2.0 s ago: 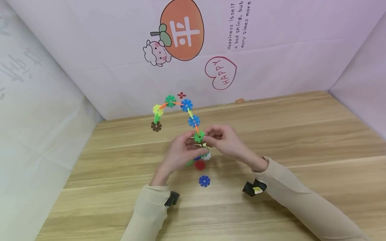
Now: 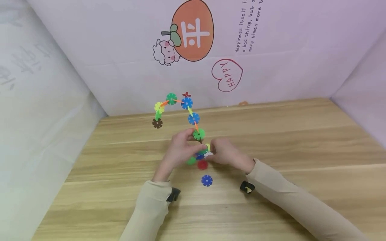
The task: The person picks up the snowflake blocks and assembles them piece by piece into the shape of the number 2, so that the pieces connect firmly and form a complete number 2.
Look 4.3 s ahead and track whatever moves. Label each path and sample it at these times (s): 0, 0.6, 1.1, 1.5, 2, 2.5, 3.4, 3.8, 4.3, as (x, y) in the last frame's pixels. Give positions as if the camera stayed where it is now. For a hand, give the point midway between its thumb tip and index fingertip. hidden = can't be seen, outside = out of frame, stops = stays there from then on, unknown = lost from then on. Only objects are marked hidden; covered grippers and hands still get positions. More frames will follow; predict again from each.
multicolored snowflake block chain: (194, 118) (193, 119) (189, 120) (195, 123) (194, 121) (199, 117) (202, 115) (203, 114) (200, 113)
white snowflake block: (209, 155) (213, 155) (211, 142) (209, 145) (208, 143) (207, 140) stops
right hand: (213, 156) (218, 153) (214, 142) (212, 145) (211, 143) (211, 140) (212, 137) (212, 138) (214, 136)

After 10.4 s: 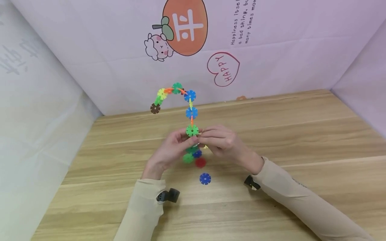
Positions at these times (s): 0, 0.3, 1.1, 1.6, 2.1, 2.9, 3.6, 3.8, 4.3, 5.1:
multicolored snowflake block chain: (192, 113) (187, 111) (186, 114) (191, 112) (194, 112) (193, 112) (195, 111) (197, 110) (198, 111) (185, 109)
white snowflake block: (197, 145) (196, 139) (195, 140) (196, 140) (199, 140) (200, 140) (200, 140) (201, 140) (200, 139) (194, 136)
red snowflake block: (201, 162) (201, 162) (199, 160) (208, 138) (207, 135) (207, 134) (205, 136) (204, 135) (204, 134) (198, 131)
right hand: (201, 142) (208, 136) (205, 162) (211, 139) (211, 134) (211, 133) (209, 135) (208, 134) (206, 134) (210, 155)

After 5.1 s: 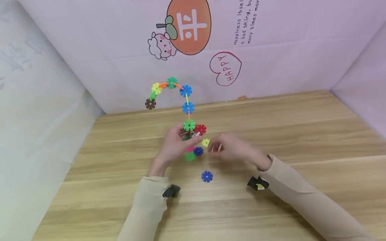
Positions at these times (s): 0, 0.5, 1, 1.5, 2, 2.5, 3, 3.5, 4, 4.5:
multicolored snowflake block chain: (188, 108) (190, 109) (189, 109) (190, 112) (195, 114) (196, 113) (196, 112) (194, 110) (190, 108) (185, 106)
red snowflake block: (201, 130) (201, 131) (200, 132) (202, 133) (204, 137) (203, 136) (201, 134) (199, 132) (196, 132) (192, 129)
dark blue snowflake block: (207, 177) (206, 176) (211, 158) (213, 130) (213, 133) (210, 132) (208, 132) (206, 131) (206, 132) (202, 129)
right hand: (213, 153) (208, 177) (213, 155) (219, 129) (216, 134) (214, 133) (213, 132) (212, 134) (209, 134) (214, 137)

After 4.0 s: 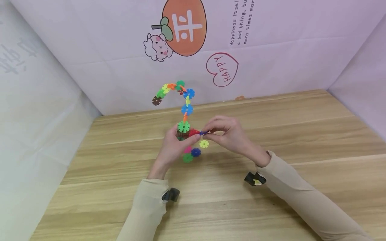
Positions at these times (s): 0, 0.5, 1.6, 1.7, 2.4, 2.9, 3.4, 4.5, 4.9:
yellow snowflake block: (204, 143) (204, 143) (208, 137) (208, 133) (209, 129) (209, 130) (207, 129) (206, 128) (207, 126)
right hand: (207, 135) (212, 137) (212, 135) (213, 130) (213, 127) (212, 127) (212, 128) (210, 127) (209, 127)

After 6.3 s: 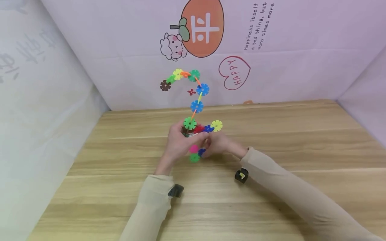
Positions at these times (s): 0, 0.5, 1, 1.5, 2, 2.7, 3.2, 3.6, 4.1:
dark blue snowflake block: (203, 153) (205, 150) (221, 130) (224, 126) (224, 127) (223, 125) (225, 121) (222, 120) (222, 119)
right hand: (206, 150) (209, 150) (226, 130) (230, 128) (229, 128) (228, 126) (228, 121) (230, 119) (212, 141)

